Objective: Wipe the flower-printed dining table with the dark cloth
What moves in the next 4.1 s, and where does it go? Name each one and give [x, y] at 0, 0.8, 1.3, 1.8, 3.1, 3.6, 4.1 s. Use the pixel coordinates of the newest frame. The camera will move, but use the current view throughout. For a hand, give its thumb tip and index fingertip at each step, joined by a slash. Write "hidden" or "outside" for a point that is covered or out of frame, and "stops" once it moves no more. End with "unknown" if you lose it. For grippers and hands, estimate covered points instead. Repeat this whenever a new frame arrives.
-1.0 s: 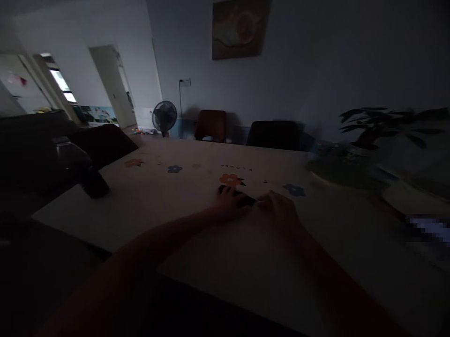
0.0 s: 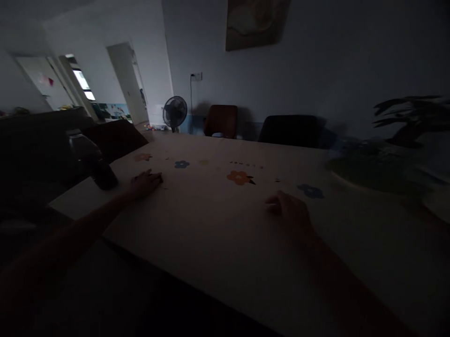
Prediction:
dark cloth: [153, 180] [249, 174] [252, 174] [255, 173] [248, 185] [239, 171] [276, 179]
left hand: [157, 179]/[159, 173] [259, 172]/[255, 171] unknown
right hand: [275, 190]/[268, 201] [275, 193]/[268, 204] [274, 193]/[268, 205] [283, 194]/[275, 203] [285, 194]/[276, 203] [286, 193]/[279, 202] [280, 184]/[272, 180]

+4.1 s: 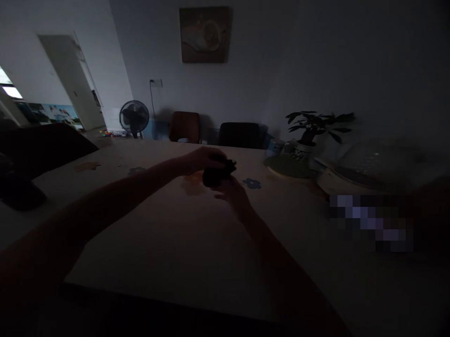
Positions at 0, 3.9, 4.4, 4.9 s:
dark cloth: [218, 174] [124, 174] [111, 178] [70, 231]
left hand: [223, 166]/[227, 163] [133, 163]/[128, 161] [121, 175]/[123, 172] [84, 236]/[96, 218]

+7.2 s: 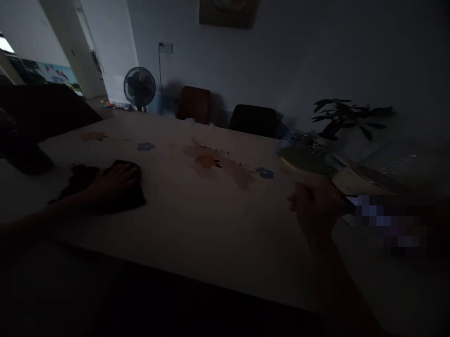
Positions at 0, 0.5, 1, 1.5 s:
dark cloth: [105, 187] [205, 214] [205, 224] [52, 204]
left hand: [126, 180]/[137, 179] [236, 221]/[232, 200] [227, 243]/[230, 219] [64, 191]/[84, 186]
right hand: [297, 184]/[293, 190] [276, 188]/[272, 192] [246, 235]/[241, 221] [238, 233]/[234, 216]

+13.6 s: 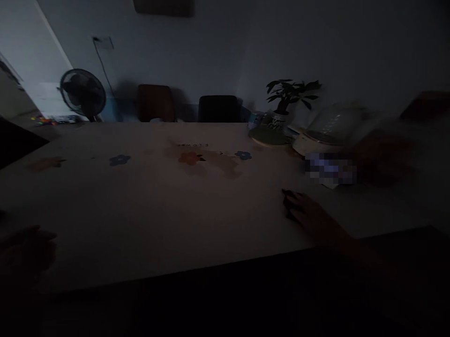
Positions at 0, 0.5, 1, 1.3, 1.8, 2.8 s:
dark cloth: [292, 206] [157, 236] [80, 237] [109, 230] [144, 204] [131, 148]
right hand: [289, 210]/[281, 198] [137, 261]/[132, 234] [39, 270]/[37, 250] [97, 257]/[90, 222] [237, 169]/[234, 172] [242, 177]/[237, 180]

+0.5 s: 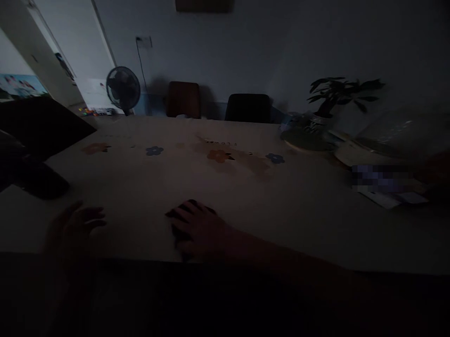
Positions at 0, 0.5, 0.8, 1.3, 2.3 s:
dark cloth: [190, 227] [123, 216] [148, 214] [175, 195] [163, 142]
right hand: [173, 247]/[167, 221] [93, 237]/[92, 220] [141, 236]/[135, 204] [278, 172]/[272, 175] [278, 182]/[271, 184]

